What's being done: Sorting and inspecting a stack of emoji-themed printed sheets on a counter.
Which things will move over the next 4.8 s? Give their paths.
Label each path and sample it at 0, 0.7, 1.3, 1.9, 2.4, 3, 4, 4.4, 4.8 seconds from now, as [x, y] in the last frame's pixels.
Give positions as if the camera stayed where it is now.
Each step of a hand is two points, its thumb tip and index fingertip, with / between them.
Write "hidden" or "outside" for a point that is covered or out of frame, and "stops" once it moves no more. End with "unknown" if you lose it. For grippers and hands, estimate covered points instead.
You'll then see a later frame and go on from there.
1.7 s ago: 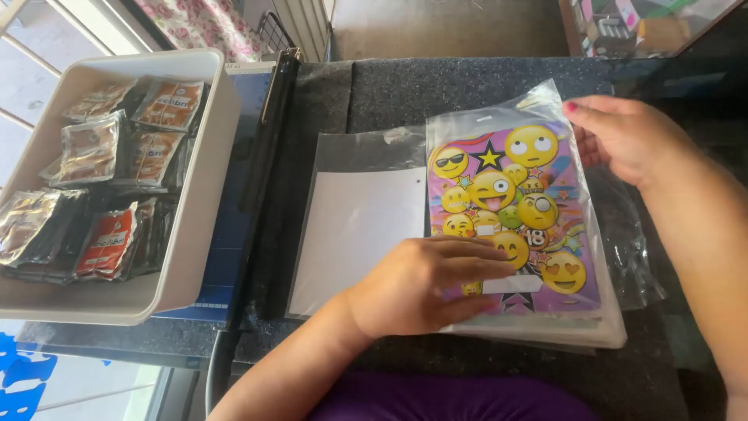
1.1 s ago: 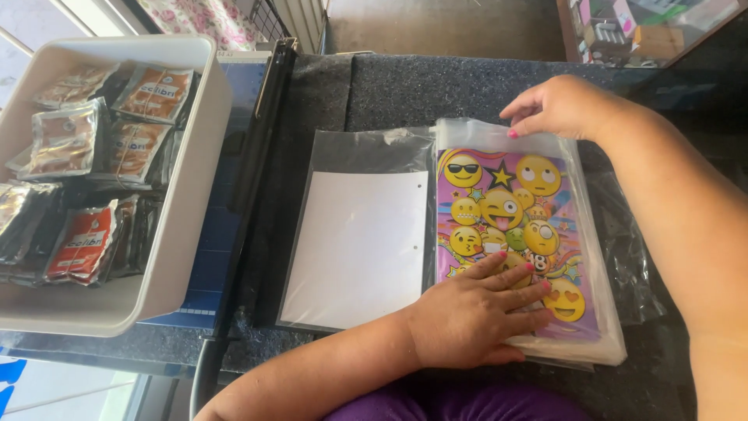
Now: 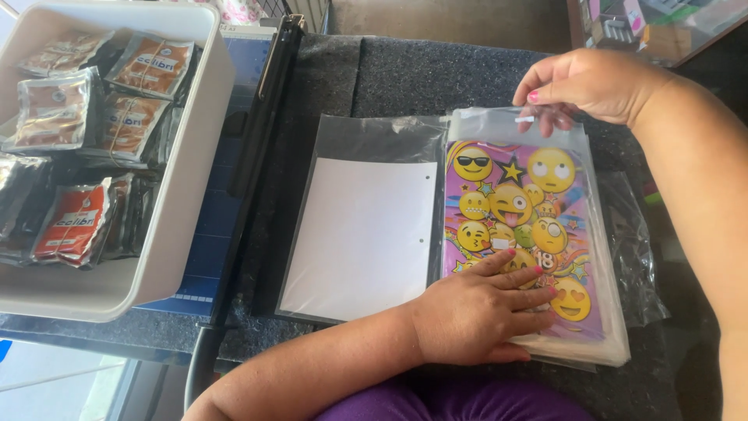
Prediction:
clear plastic sleeve: [521, 228] [522, 231] [521, 232] [521, 231] [523, 230] [524, 230] [525, 231] [526, 236] [546, 235]
left hand: [525, 357]/[550, 318] [527, 360]/[547, 323] [531, 361]/[545, 328] [525, 359]/[542, 323] [519, 357]/[532, 331] [521, 356]/[533, 331] [525, 353]/[533, 325] [523, 126]/[547, 109] [558, 129]/[568, 119]
right hand: [529, 98]/[519, 108] [512, 152]/[523, 154] [501, 155]/[496, 158] [519, 145]/[518, 153] [523, 138]/[521, 146] [533, 154]/[538, 158] [550, 150]/[550, 155] [570, 136]/[571, 140] [564, 102]/[567, 96]

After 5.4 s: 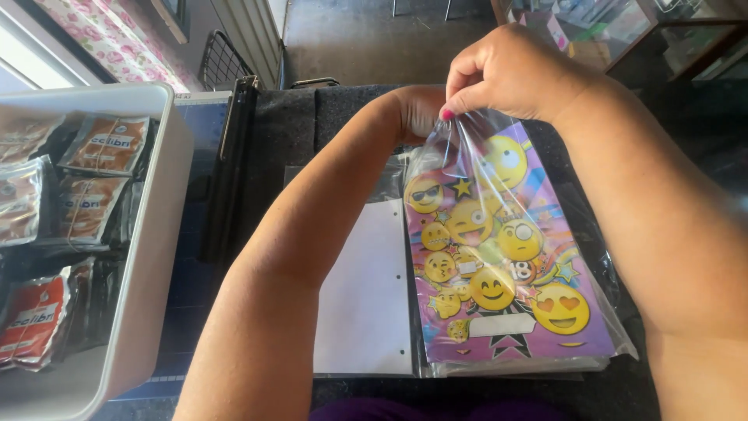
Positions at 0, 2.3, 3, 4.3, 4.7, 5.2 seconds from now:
clear plastic sleeve: [497, 243] [505, 345] stops
purple emoji sheet: [493, 248] [509, 394] [486, 229] [475, 265] [486, 350] [486, 350]
purple emoji sheet: hidden hidden hidden [295, 139] [350, 156] [369, 167]
stack of assorted emoji sheets: [493, 248] [477, 207] [475, 203] [288, 146] [345, 162] [363, 173]
left hand: [470, 149]/[481, 147] [509, 66]/[491, 92] [411, 211]/[418, 183] [252, 186]/[240, 168] [297, 192]/[296, 176] [310, 196]/[313, 179]
right hand: [446, 111]/[454, 108] [565, 193]/[603, 152] [533, 187]/[534, 171] [530, 195]/[537, 180] [516, 207]/[544, 178] [591, 181]/[507, 194]

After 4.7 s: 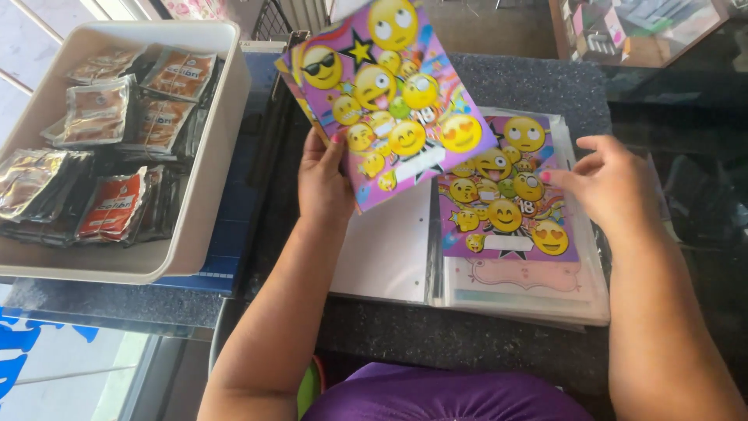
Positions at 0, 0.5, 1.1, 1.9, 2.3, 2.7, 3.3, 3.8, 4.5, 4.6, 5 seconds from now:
purple emoji sheet: [390, 108] [402, 119] [415, 120] [447, 108] [451, 108] [446, 114] [520, 189] [522, 253] stops
purple emoji sheet: hidden hidden hidden hidden hidden hidden [344, 91] [396, 117] [430, 135] [435, 136] [442, 140]
stack of assorted emoji sheets: [386, 110] [402, 119] [411, 125] [438, 135] [442, 135] [438, 136] [342, 92] [392, 113] [427, 129] [430, 130] [435, 131]
left hand: [339, 132]/[339, 120] [351, 134]/[354, 122] [360, 138]/[364, 125] [379, 146]/[387, 129] [386, 149]/[392, 128] [382, 146]/[389, 127] [309, 122]/[306, 109] [347, 131]/[348, 116] [374, 138]/[370, 103] [372, 136]/[372, 102] [376, 138]/[379, 108]
right hand: [546, 172]/[578, 147] [624, 126]/[539, 141] [584, 173]/[582, 190] [510, 154]/[520, 157] [527, 150]/[529, 149] [528, 147]/[532, 144] [578, 193]/[585, 179] [549, 203]/[580, 183] [489, 134]/[497, 141] [495, 135]/[501, 140] [501, 141]/[514, 142]

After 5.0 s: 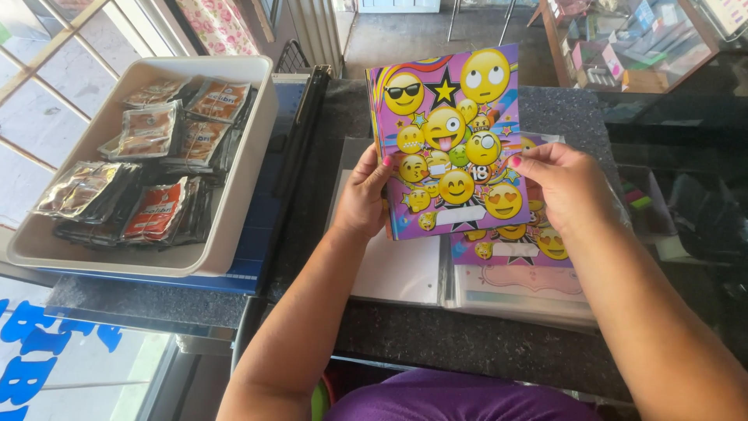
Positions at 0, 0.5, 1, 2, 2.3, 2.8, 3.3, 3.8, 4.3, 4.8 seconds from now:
purple emoji sheet: [451, 150] [458, 149] [514, 180] [497, 229] stops
rainbow emoji sheets with pink hearts: hidden hidden [373, 117] [424, 133] [444, 141] [477, 136] [517, 125] [495, 139] [445, 146] [445, 149]
stack of assorted emoji sheets: [444, 150] [444, 147] [368, 119] [419, 133] [436, 140] [435, 138] [422, 137] [417, 141] [433, 140] [430, 141]
left hand: [391, 156]/[394, 130] [385, 154]/[392, 136] [334, 142]/[334, 130] [368, 152]/[373, 137] [381, 157]/[389, 133] [379, 157]/[385, 137] stops
right hand: [505, 159]/[517, 160] [518, 157]/[519, 153] [573, 188]/[579, 196] [509, 155]/[517, 154] [500, 145]/[510, 146] [539, 138]/[544, 133] [570, 126]/[585, 128] [544, 138]/[558, 143] [498, 146]/[505, 146] [495, 152]/[503, 141]

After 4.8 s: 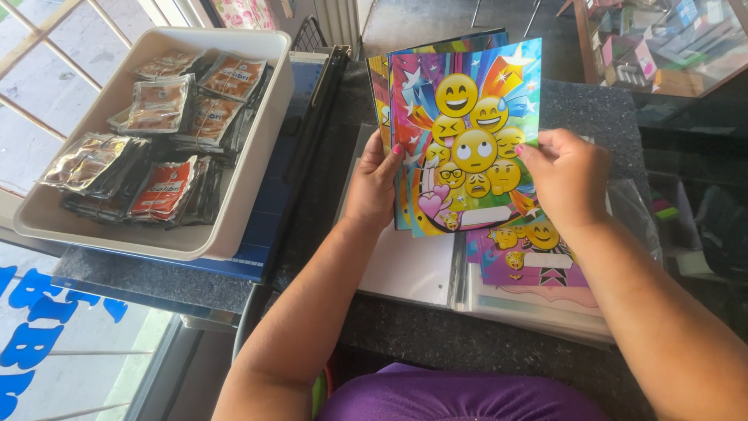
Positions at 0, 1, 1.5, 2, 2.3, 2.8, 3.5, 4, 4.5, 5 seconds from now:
purple emoji sheet: hidden [441, 139] [410, 114] [408, 108] [405, 110] [415, 115] [465, 139] [546, 178] [534, 209] [556, 216]
rainbow emoji sheets with pink hearts: [470, 143] [581, 119] [661, 117] [467, 200] [410, 225] [399, 233] stops
black emoji sheet: hidden hidden hidden hidden hidden hidden hidden [400, 112] [394, 107] [464, 137]
stack of assorted emoji sheets: [453, 133] [437, 135] [403, 112] [399, 106] [403, 106] [404, 110] [432, 115] [393, 110] [387, 107] [448, 129]
left hand: [397, 145]/[403, 128] [390, 140]/[393, 122] [354, 128]/[357, 116] [354, 126]/[347, 108] [359, 125]/[347, 102] [360, 127]/[350, 104] [388, 137]/[388, 112] [357, 131]/[343, 110] [346, 126]/[330, 103] [398, 144]/[391, 117]
right hand: [520, 149]/[530, 137] [625, 134]/[640, 116] [709, 132]/[710, 119] [490, 165]/[503, 150] [439, 178]/[449, 158] [531, 106]/[525, 114] [523, 133]/[523, 135] [605, 172]/[613, 175] [579, 197]/[608, 210] [527, 120]/[538, 124]

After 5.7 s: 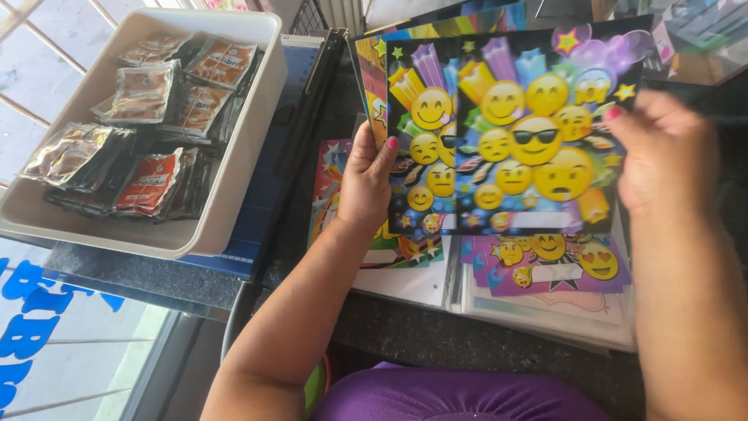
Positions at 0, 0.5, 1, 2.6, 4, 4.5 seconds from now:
black emoji sheet: [541, 134] [631, 108] outside [739, 101] hidden hidden
black emoji sheet: [427, 138] [454, 127] [437, 113] [465, 130] hidden hidden
stack of assorted emoji sheets: [432, 126] [444, 118] [428, 108] [453, 122] [441, 118] [440, 117]
left hand: [394, 140]/[391, 113] [387, 132]/[376, 104] [366, 126]/[357, 99] [389, 141]/[392, 113] [378, 128]/[379, 110] [380, 126]/[381, 108]

